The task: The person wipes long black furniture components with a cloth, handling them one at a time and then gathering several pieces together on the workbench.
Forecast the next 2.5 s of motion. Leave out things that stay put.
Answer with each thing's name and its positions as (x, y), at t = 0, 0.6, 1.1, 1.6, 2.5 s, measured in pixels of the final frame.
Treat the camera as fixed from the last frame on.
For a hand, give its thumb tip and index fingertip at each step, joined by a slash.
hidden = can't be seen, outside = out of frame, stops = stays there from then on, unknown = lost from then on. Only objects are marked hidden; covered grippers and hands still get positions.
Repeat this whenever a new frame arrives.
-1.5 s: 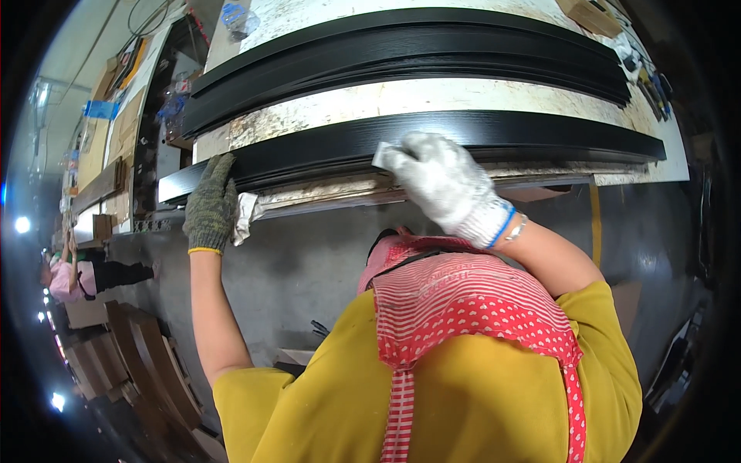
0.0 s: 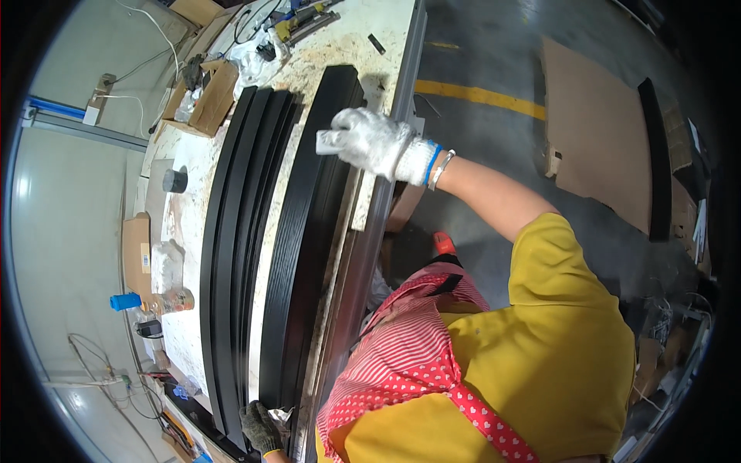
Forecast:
white cloth: (279, 416) (235, 361) (227, 312) (228, 308) (239, 331)
small gray sanding block: (330, 142) (319, 109) (267, 217) (267, 215) (252, 213)
long black furniture slat: (212, 237) (212, 237) (224, 212) (219, 218) (246, 209)
left hand: (258, 407)/(255, 405) (213, 353)/(209, 352) (220, 296)/(207, 292) (218, 287)/(204, 280) (237, 310)/(223, 288)
right hand: (331, 145)/(329, 134) (322, 108)/(320, 96) (271, 223)/(268, 209) (272, 219)/(270, 201) (251, 223)/(255, 203)

